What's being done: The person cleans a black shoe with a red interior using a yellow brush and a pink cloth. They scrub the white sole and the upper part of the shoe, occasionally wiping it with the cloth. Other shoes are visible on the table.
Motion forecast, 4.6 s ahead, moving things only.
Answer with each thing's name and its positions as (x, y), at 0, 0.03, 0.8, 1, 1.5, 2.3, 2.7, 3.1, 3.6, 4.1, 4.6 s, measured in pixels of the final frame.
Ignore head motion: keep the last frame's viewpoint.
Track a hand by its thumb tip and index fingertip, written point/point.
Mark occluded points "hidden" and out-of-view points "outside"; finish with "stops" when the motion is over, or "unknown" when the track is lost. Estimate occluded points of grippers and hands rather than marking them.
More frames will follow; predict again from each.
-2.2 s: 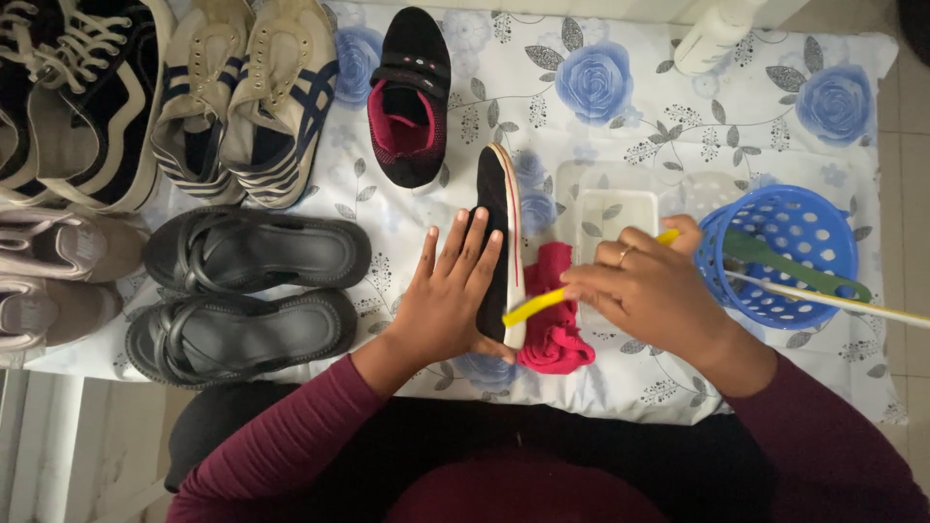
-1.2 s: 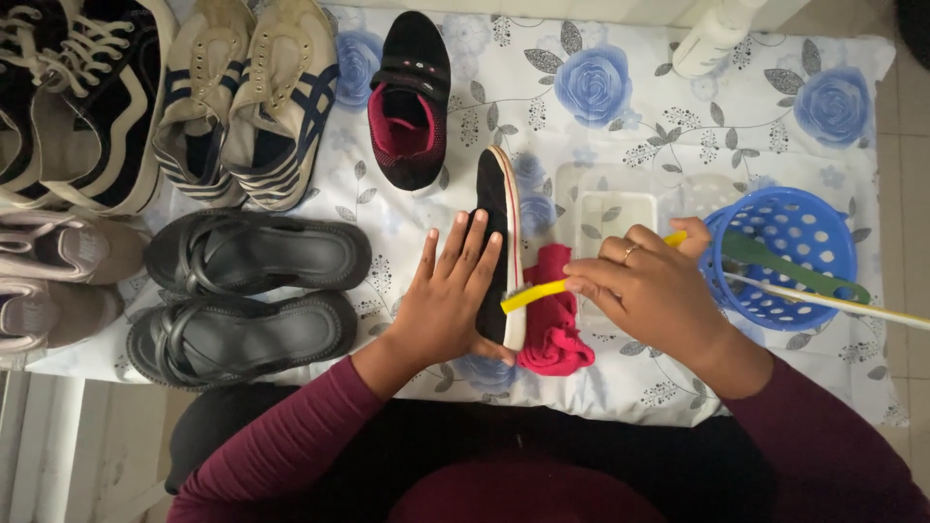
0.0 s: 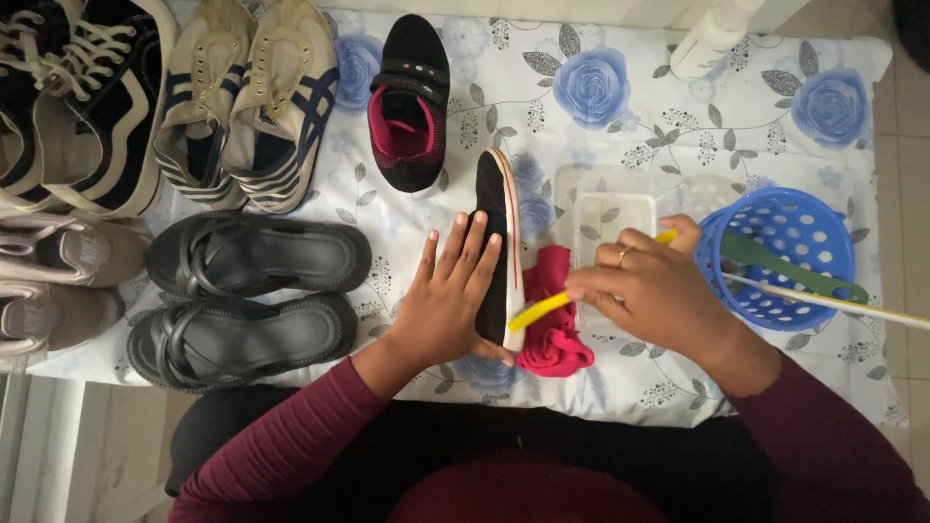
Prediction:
yellow toothbrush: (587, 286) (588, 280) (597, 268) (598, 264) (583, 298) (586, 289) (588, 283) (593, 277) (598, 267) (593, 278) (600, 271)
right hand: (573, 293)/(577, 281) (575, 287)/(577, 275) (578, 275)/(576, 259) (578, 268)/(573, 252) (569, 302)/(572, 295) (570, 299)/(575, 289) (576, 286)/(575, 279) (577, 281)/(577, 273) (582, 268)/(573, 259) (582, 281)/(578, 275) (584, 272)/(583, 264)

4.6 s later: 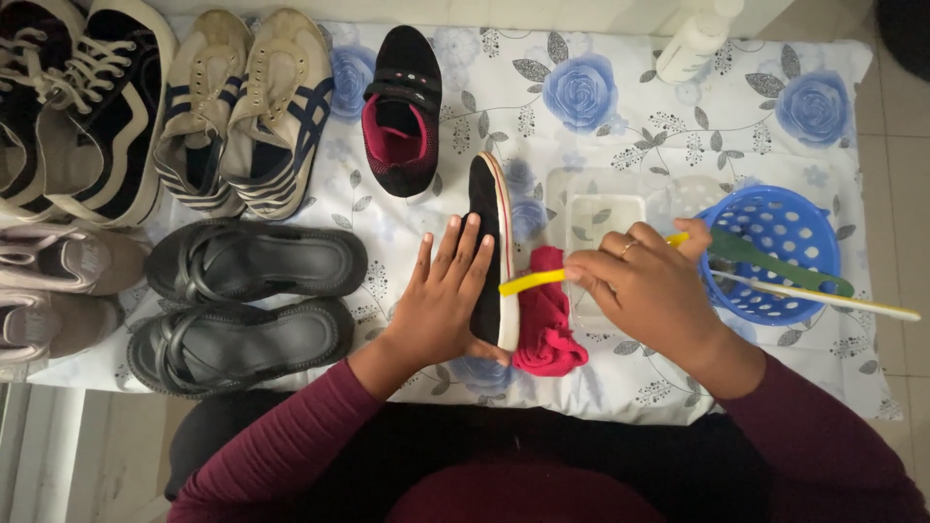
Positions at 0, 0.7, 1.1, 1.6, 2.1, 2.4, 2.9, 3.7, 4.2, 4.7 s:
yellow toothbrush: (590, 269) (591, 269) (591, 266) (592, 267) (585, 284) (580, 291) (588, 274) (581, 293) (571, 303) (590, 268)
right hand: (574, 270)/(573, 262) (573, 273)/(579, 263) (568, 273)/(571, 258) (570, 274)/(570, 257) (575, 289)/(567, 280) (569, 300)/(571, 294) (578, 287)/(570, 271) (570, 311)/(567, 289) (554, 315)/(553, 301) (574, 279)/(567, 262)

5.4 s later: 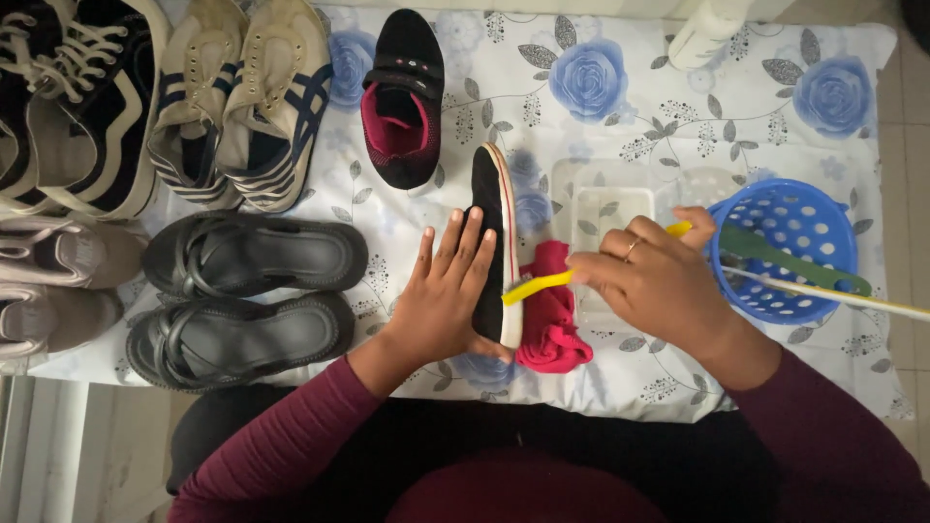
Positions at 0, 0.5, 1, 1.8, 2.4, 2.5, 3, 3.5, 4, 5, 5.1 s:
yellow toothbrush: (593, 269) (581, 294) (580, 297) (586, 290) (589, 290) (593, 279) (600, 267) (584, 301) (587, 289) (680, 259) (677, 264)
right hand: (575, 278)/(572, 263) (570, 299)/(564, 294) (567, 310)/(564, 295) (573, 308)/(574, 283) (576, 301)/(581, 289) (583, 284)/(580, 279) (585, 269)/(582, 263) (567, 306)/(570, 301) (574, 295)/(571, 289) (718, 283)/(701, 239) (715, 290)/(693, 242)

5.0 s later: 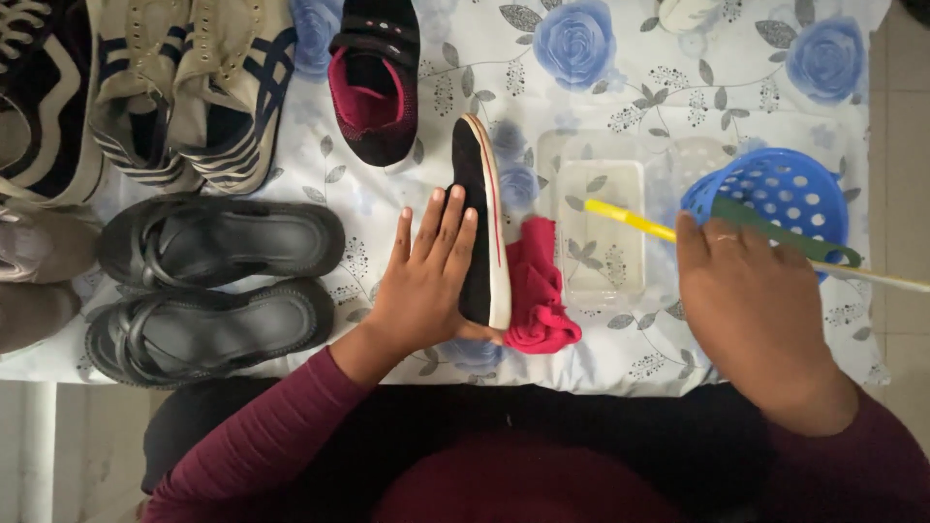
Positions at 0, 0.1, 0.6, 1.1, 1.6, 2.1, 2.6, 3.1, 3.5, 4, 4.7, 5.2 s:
yellow toothbrush: (671, 234) (668, 240) (617, 259) (629, 266) stops
pink cloth: (538, 291) (538, 291) (538, 291) (532, 288) (521, 280) (524, 293) (532, 285) (535, 277) (532, 294) (529, 298) (534, 269) (530, 271)
right hand: (711, 259)/(694, 214) (707, 266)/(686, 216) (595, 290)/(606, 270) (534, 308)/(545, 303) (503, 302)/(501, 296) (506, 293)/(501, 278) (515, 319)/(510, 318) (483, 299)/(492, 303) (489, 266)/(494, 276) (504, 275)/(511, 280) (489, 314)/(492, 303) (504, 307)/(504, 305)

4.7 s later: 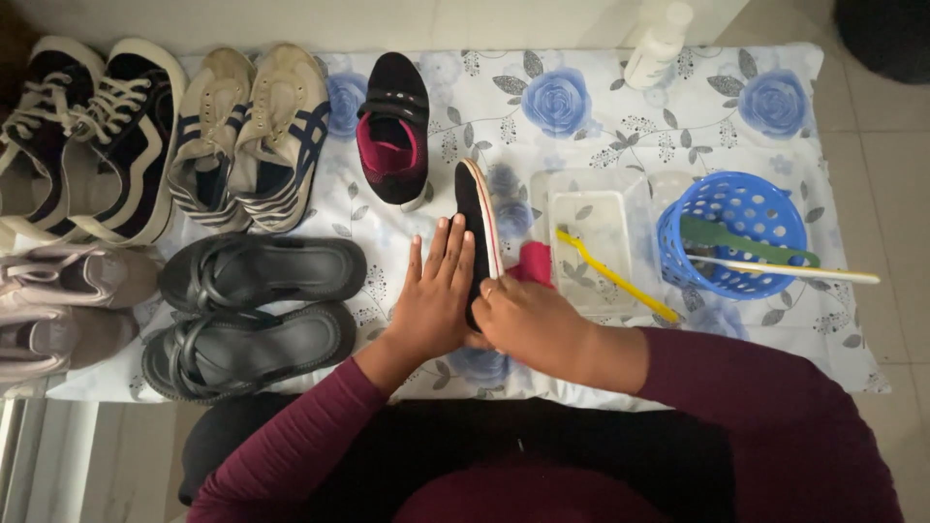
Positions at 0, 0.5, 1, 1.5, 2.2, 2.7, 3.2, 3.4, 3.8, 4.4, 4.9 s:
yellow toothbrush: (616, 279) (616, 279) (616, 279) (616, 279) (614, 255) (617, 262) (627, 254) (639, 244) (598, 247) (571, 248) (576, 261)
pink cloth: (529, 282) (527, 284) (528, 294) (530, 299) stops
left hand: (501, 355)/(469, 236) (504, 360)/(469, 234) (503, 357)/(471, 234) (506, 358)/(470, 232) (505, 360)/(470, 231) (505, 357)/(471, 229) (514, 357)/(468, 232) (510, 360)/(469, 233) (511, 339)/(470, 233) (512, 329)/(469, 231) (513, 328)/(467, 231)
right hand: (492, 325)/(494, 313) (504, 316)/(504, 315) (509, 324)/(507, 319) (533, 337)/(530, 324) (620, 272)/(615, 257) (622, 276)/(599, 250) (653, 276)/(604, 237) (643, 263)/(616, 229) (615, 254)/(588, 238) (567, 248)/(563, 254) (571, 259)/(572, 271)

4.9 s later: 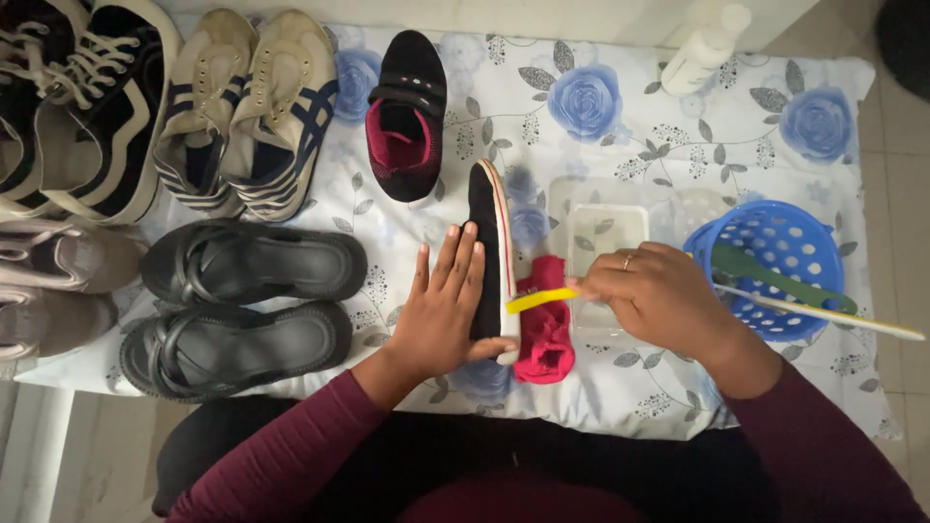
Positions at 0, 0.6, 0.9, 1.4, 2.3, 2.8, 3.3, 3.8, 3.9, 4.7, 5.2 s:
yellow toothbrush: (597, 289) (598, 278) (604, 242) (598, 275) (594, 272) (595, 264) (602, 262) (597, 263) (596, 249) (588, 271) (591, 265)
right hand: (592, 286)/(591, 298) (593, 274)/(592, 291) (600, 242)/(594, 257) (594, 273)/(599, 293) (586, 270)/(587, 287) (585, 264)/(587, 281) (595, 262)/(602, 282) (587, 263)/(595, 281) (585, 248)/(587, 270) (587, 275)/(579, 284) (588, 267)/(591, 285)

